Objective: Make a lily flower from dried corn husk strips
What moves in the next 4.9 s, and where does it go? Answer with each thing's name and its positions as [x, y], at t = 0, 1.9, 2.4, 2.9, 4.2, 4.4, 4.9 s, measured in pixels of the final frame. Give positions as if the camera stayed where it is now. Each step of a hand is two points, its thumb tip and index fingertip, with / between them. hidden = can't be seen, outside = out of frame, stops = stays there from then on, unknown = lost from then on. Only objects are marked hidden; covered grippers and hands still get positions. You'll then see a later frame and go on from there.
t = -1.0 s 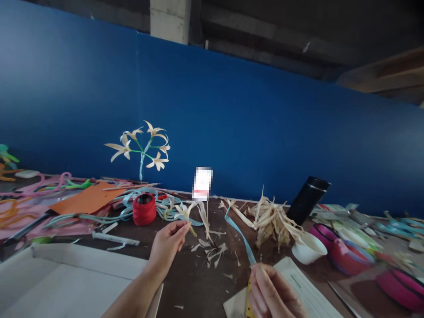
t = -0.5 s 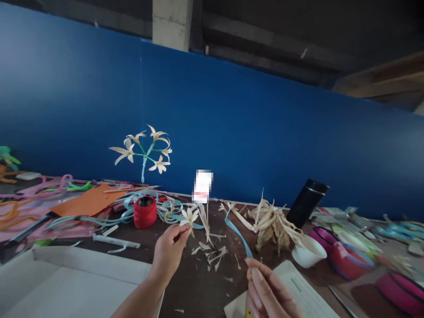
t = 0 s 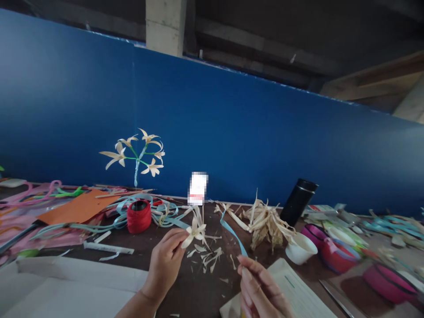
black-handled scissors: [339, 301] hidden hidden [294, 315] [240, 293] stops

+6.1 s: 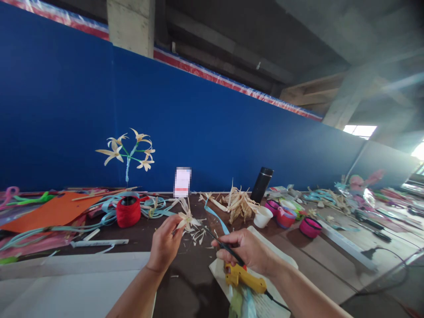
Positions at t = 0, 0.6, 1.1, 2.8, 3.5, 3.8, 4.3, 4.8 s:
corn husk lily flower: [187, 219] [188, 220] [182, 212] [161, 211] [172, 209] [173, 214] [177, 216] [181, 218]
black-handled scissors: [222, 244] [224, 239] hidden [286, 257] stops
left hand: [182, 225]/[184, 224] [182, 226]/[183, 222] [178, 221]/[178, 219] [162, 215]/[161, 217] [171, 216]/[170, 214] [170, 219]/[170, 216] [171, 222]/[173, 218] [172, 225]/[176, 220]

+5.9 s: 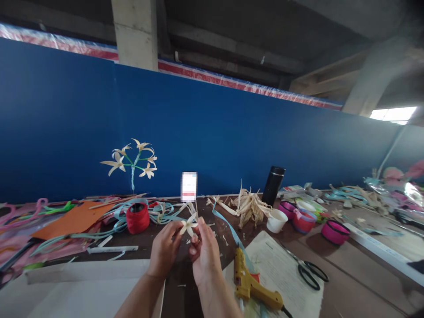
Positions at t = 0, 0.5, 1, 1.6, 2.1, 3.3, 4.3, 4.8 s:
right hand: [203, 220]/[199, 224] [200, 222]/[199, 224] [195, 225]/[195, 225] [197, 223]/[195, 223] [194, 225]/[199, 221] [203, 221]/[203, 222] [198, 224]/[199, 217] [199, 223]/[202, 218]

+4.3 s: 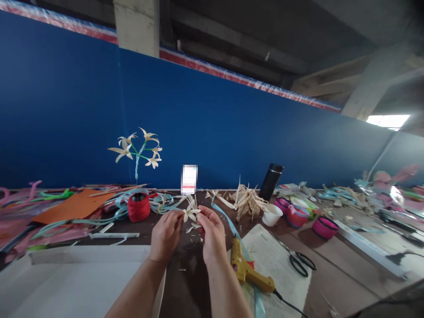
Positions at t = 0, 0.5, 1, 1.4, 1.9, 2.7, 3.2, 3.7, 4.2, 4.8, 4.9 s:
corn husk lily flower: [190, 214] [194, 218] [195, 220] [196, 223] [195, 226] [196, 223] [196, 224] [195, 222] [192, 220] stops
left hand: [181, 218]/[185, 215] [185, 220]/[189, 218] [188, 223]/[192, 221] [191, 226]/[194, 225] [189, 228]/[194, 226] [189, 227]/[194, 226] [189, 227]/[194, 226] [188, 226]/[192, 226] [187, 224]/[189, 223] stops

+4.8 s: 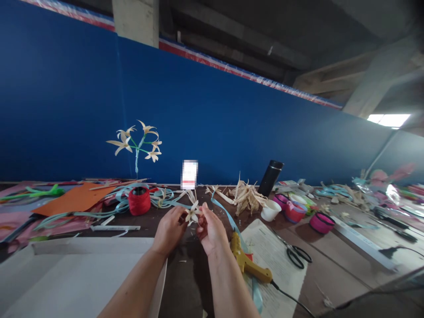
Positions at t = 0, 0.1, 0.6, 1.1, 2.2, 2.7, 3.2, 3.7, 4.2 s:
corn husk lily flower: [192, 214] [192, 214] [193, 214] [191, 212] [189, 210] [187, 210] [184, 207] stops
left hand: [187, 218]/[189, 217] [187, 218]/[189, 217] [187, 218]/[190, 217] [190, 216]/[191, 217] [189, 216]/[188, 218] [185, 214]/[185, 212] [184, 211]/[183, 212] [187, 212]/[186, 212] [190, 210]/[187, 211]
right hand: [204, 204]/[201, 209] [204, 204]/[201, 209] [203, 205]/[203, 212] [200, 206]/[200, 209] [202, 204]/[201, 209] [209, 202]/[206, 206] [195, 209]/[194, 212] [191, 212]/[190, 214] [199, 208]/[199, 208]

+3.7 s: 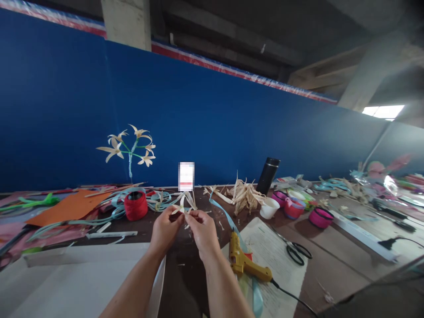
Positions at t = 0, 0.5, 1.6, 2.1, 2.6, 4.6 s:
corn husk lily flower: [181, 208] [182, 208] [184, 208] [186, 208] [185, 208] [170, 207]
left hand: [184, 215]/[182, 215] [186, 212]/[184, 214] [190, 214]/[190, 214] [190, 214]/[192, 214] [192, 214]/[192, 214] [177, 207]/[177, 207]
right hand: [187, 214]/[186, 216] [195, 210]/[195, 210] [194, 210]/[194, 210] [195, 211]/[196, 211] [194, 211]/[195, 211] [203, 191]/[206, 192]

